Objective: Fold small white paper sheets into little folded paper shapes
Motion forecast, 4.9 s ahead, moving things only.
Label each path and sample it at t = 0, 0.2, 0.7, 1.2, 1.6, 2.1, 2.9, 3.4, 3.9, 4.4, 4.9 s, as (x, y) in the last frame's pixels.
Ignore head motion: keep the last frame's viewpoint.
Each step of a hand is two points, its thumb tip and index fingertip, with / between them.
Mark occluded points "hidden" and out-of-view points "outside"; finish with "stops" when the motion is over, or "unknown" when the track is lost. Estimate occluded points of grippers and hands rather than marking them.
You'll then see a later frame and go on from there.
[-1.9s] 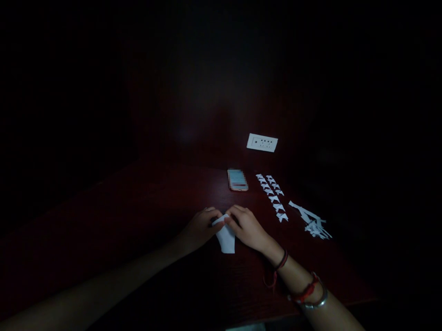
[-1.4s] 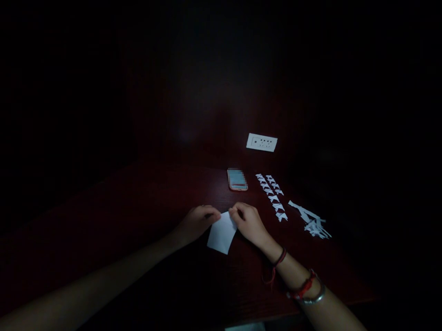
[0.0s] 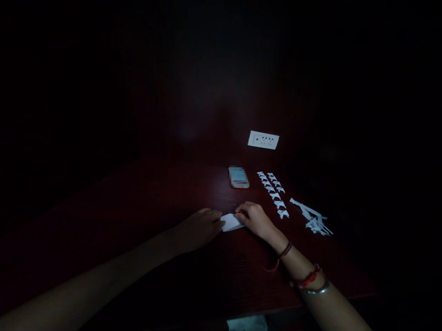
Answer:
left hand: (222, 228)/(226, 226) (220, 228)/(222, 231) (221, 223)/(220, 214) (223, 223)/(227, 202) (224, 223)/(227, 200) (224, 225)/(227, 201) (227, 225)/(229, 202) (226, 226)/(233, 203) (226, 223)/(232, 209) (228, 220)/(228, 212) (230, 222)/(230, 211)
right hand: (239, 214)/(236, 213) (243, 208)/(242, 207) (236, 215)/(236, 221) (235, 213)/(234, 219) (234, 216)/(230, 220) (235, 216)/(233, 221) (239, 216)/(236, 217) (236, 219)/(232, 225) (233, 224)/(229, 224) (235, 215)/(230, 202) (234, 217)/(232, 212)

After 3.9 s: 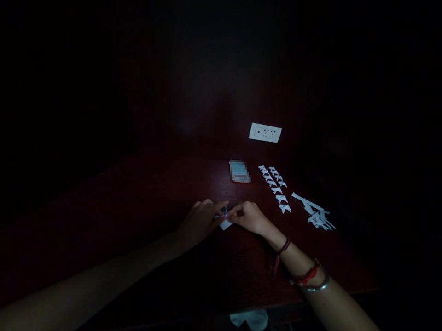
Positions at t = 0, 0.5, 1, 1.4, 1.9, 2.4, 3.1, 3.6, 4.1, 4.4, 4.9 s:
small white paper sheet: (225, 219) (229, 218) (231, 217) (230, 217) (226, 219) (227, 218) (226, 207) (228, 206) (224, 206) (225, 209) (225, 210)
left hand: (224, 217)/(230, 202) (226, 214)/(226, 206) (228, 216)/(229, 205) (229, 218)/(230, 204) (220, 214)/(225, 211) (222, 219)/(225, 213) (222, 207)/(226, 189) (222, 203)/(228, 184) (226, 207)/(226, 184) (225, 205)/(224, 183) (225, 212)/(223, 186)
right hand: (231, 218)/(228, 218) (233, 209)/(228, 196) (233, 211)/(231, 205) (233, 212)/(229, 208) (232, 214)/(228, 212) (229, 214)/(230, 205) (232, 203)/(229, 205) (231, 202)/(227, 199) (232, 201)/(229, 205) (233, 201)/(229, 205) (231, 205)/(228, 205)

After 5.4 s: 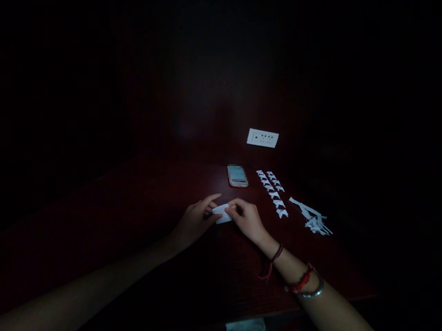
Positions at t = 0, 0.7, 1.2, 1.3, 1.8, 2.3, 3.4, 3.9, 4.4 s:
small white paper sheet: (222, 213) (223, 219) (221, 217) (222, 218) (222, 221) (221, 219) (224, 223) (228, 226) (225, 228)
left hand: (220, 215)/(222, 196) (221, 215)/(222, 196) (220, 216)/(220, 214) (221, 214)/(220, 216) (221, 213)/(220, 217) (218, 213)/(216, 218) (218, 213)/(217, 216) (220, 234)/(229, 231) (216, 233)/(225, 229)
right hand: (228, 209)/(227, 211) (228, 212)/(225, 214) (227, 215)/(221, 214) (228, 215)/(221, 214) (227, 212)/(225, 217) (225, 217)/(226, 218) (235, 212)/(230, 216) (232, 225)/(229, 222) (233, 229)/(229, 229)

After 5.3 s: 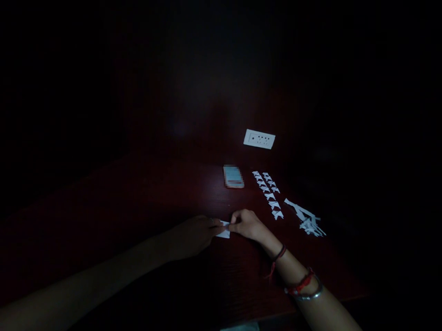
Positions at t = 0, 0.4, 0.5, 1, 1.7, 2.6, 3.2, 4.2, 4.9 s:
right hand: (230, 227)/(232, 227) (235, 229)/(225, 232) (236, 230)/(225, 232) (239, 233)/(231, 237) (233, 224)/(226, 219) (232, 226)/(232, 223) (232, 226)/(232, 222) (232, 227)/(230, 223) (229, 228)/(228, 223)

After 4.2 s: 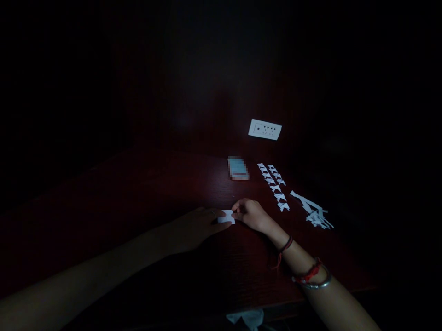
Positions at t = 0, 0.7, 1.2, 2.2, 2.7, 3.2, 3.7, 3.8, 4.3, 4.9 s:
right hand: (234, 217)/(232, 213) (230, 217)/(231, 213) (231, 217)/(229, 212) (233, 215)/(233, 216) (237, 222)/(234, 226) (236, 222)/(233, 225) (238, 219)/(234, 223) (238, 218)/(232, 221) (236, 224)/(230, 226) (236, 222)/(230, 220)

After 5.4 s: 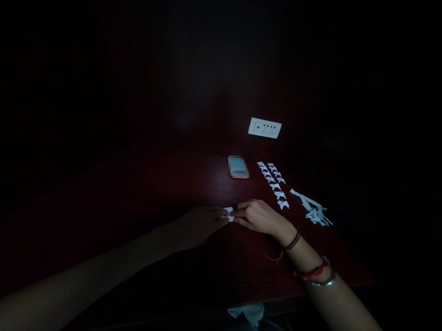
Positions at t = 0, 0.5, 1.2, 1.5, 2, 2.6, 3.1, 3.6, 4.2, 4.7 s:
left hand: (220, 228)/(233, 222) (206, 228)/(227, 223) (213, 228)/(232, 224) (208, 226)/(233, 223) (211, 229)/(232, 224) (211, 229)/(233, 223) (214, 229)/(234, 223) (214, 232)/(233, 224) (206, 231)/(231, 228) (207, 233)/(231, 224)
right hand: (238, 221)/(232, 219) (241, 213)/(234, 210) (236, 224)/(230, 222) (237, 220)/(232, 221) (239, 219)/(237, 222) (238, 217)/(236, 219) (239, 217)/(237, 218) (239, 226)/(234, 229) (238, 220)/(230, 215) (240, 223)/(232, 220)

